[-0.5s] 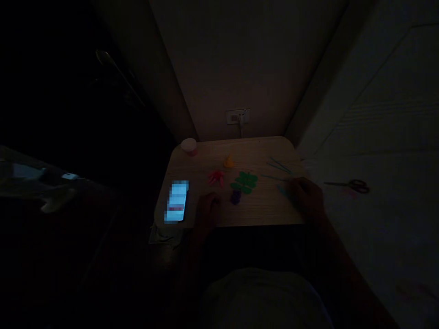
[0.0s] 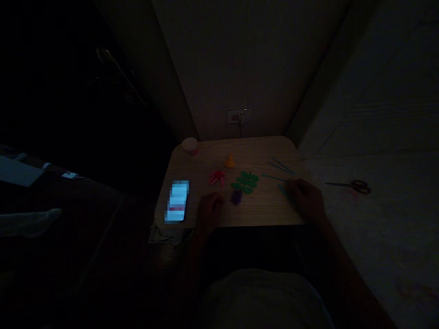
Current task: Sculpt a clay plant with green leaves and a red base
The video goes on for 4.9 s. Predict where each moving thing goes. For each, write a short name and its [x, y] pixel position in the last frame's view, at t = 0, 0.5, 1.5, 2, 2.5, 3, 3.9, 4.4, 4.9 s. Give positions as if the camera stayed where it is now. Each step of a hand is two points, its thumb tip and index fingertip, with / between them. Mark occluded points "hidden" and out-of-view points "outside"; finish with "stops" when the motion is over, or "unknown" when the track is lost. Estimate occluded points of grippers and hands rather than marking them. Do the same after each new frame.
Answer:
red clay base with pink strips: [217, 176] [217, 176] [239, 182] [253, 186] [258, 186] [259, 187] [257, 187] [253, 196] [255, 193]
left hand: [218, 202]/[223, 204] [239, 202]/[235, 193] unknown
right hand: [288, 185]/[287, 188] [277, 194]/[277, 190] [278, 186]/[277, 187] [250, 188]/[253, 180] [258, 182]/[257, 186] [254, 184]/[257, 186] [252, 191]/[256, 183] [245, 199]/[251, 195] [249, 198]/[253, 192]

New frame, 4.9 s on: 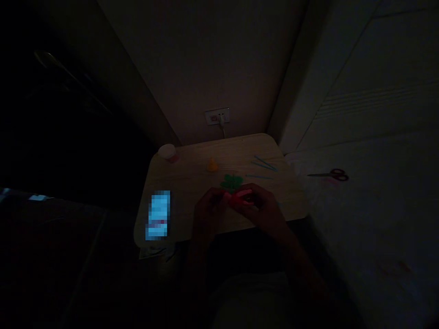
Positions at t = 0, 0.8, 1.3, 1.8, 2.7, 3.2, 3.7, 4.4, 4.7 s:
red clay base with pink strips: [237, 198] [236, 207] [237, 206] [240, 208] [239, 209] [240, 208] [238, 210] [237, 202] [237, 200]
left hand: [229, 195]/[228, 197] [226, 209]/[228, 211] [228, 205]/[228, 210] [232, 209]/[234, 204] [228, 212]/[232, 214] [228, 211]/[233, 212] [215, 200]/[217, 204] [218, 198]/[220, 200] [212, 197]/[217, 197]
right hand: [232, 205]/[236, 197] [232, 213]/[231, 206] [234, 215]/[235, 204] [240, 209]/[238, 202] [236, 214]/[236, 207] [236, 209]/[236, 205] [236, 215]/[233, 207] [234, 207]/[236, 197] [234, 207]/[236, 194]

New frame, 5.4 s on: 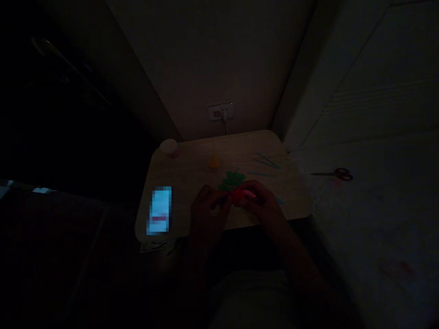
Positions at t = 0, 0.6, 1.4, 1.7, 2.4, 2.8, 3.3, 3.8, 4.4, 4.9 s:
left hand: [229, 198]/[232, 197] [225, 200]/[229, 202] [224, 198]/[228, 201] [228, 198]/[231, 198] [224, 195]/[229, 201] [226, 197]/[231, 194] [228, 199]/[233, 196] [219, 199]/[224, 201] [231, 200]/[235, 200] [233, 204]/[238, 202]
right hand: [236, 202]/[241, 190] [233, 203]/[238, 193] [238, 198]/[239, 191] [239, 198]/[240, 191] [243, 195]/[242, 190] [242, 196]/[242, 191] [238, 198]/[242, 192] [237, 201]/[242, 196] [240, 207]/[242, 196] [240, 207]/[240, 202]

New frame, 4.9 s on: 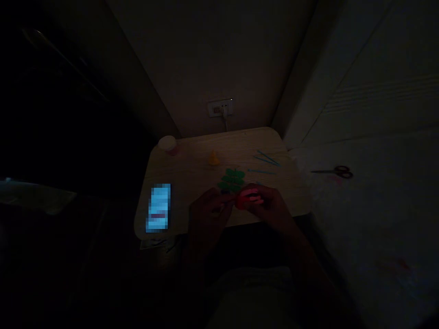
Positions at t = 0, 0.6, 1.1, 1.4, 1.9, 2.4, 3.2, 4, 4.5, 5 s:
red clay base with pink strips: [245, 198] [244, 198] [242, 199] [242, 198] [242, 196] [243, 190] [240, 191] [241, 193] stops
left hand: [232, 201]/[238, 199] [231, 201]/[235, 199] [221, 198]/[225, 204] [210, 190]/[210, 206] [206, 189]/[202, 201] [216, 198]/[214, 201] [236, 198]/[236, 205] [233, 198]/[235, 201] [233, 198]/[235, 196] [231, 199]/[230, 204]
right hand: [240, 205]/[239, 199] [238, 201]/[237, 197] [236, 205]/[236, 200] [237, 203]/[237, 198] [238, 201]/[238, 196] [242, 193]/[242, 185] [237, 195]/[237, 185] [237, 199]/[238, 187] [237, 197]/[237, 193] [232, 200]/[236, 193]

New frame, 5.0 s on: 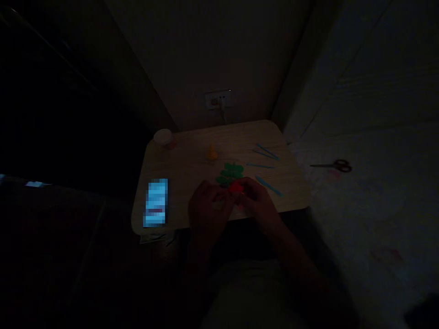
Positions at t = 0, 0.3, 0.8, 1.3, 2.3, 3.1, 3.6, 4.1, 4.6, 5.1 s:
red clay base with pink strips: [237, 189] [236, 190] [239, 192] [244, 188] [245, 187] [245, 187] [244, 184] [244, 186] [242, 188] [242, 190]
left hand: [229, 194]/[228, 198] [227, 193]/[228, 196] [215, 190]/[219, 193] [210, 183]/[207, 196] [212, 191]/[206, 182] [212, 182]/[214, 192] [219, 186]/[219, 182] [238, 195]/[236, 186] [237, 194]/[236, 190] [235, 197]/[237, 194]
right hand: [229, 194]/[234, 188] [229, 194]/[234, 188] [236, 192]/[234, 189] [245, 182]/[240, 186] [246, 182]/[241, 185] [246, 183]/[241, 184] [241, 185]/[242, 178] [238, 189]/[243, 183] [235, 191]/[242, 187] [235, 193]/[242, 188]

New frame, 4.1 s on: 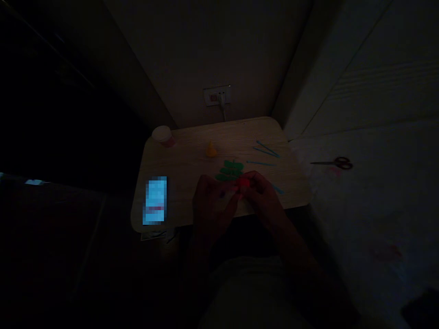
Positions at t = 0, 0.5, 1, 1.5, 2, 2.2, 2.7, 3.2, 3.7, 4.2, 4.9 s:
red clay base with pink strips: [244, 184] [242, 186] [242, 187] [241, 187] [241, 189] [242, 188] [242, 188] [241, 187] [238, 185] [236, 188] [237, 190]
left hand: [237, 192]/[235, 183] [236, 191]/[236, 187] [235, 194]/[237, 191] [233, 193]/[234, 197] [225, 189]/[228, 196] [217, 186]/[218, 195] [216, 189]/[214, 191] [218, 192]/[210, 196] [224, 185]/[227, 186] [235, 194]/[234, 188] [236, 195]/[232, 197]
right hand: [238, 187]/[243, 181] [235, 189]/[242, 185] [235, 190]/[242, 186] [237, 191]/[242, 186] [239, 189]/[241, 186] [242, 187]/[242, 184] [243, 185]/[242, 183] [243, 186]/[241, 179] [240, 184]/[238, 175] [236, 187]/[231, 178] [236, 192]/[236, 190]

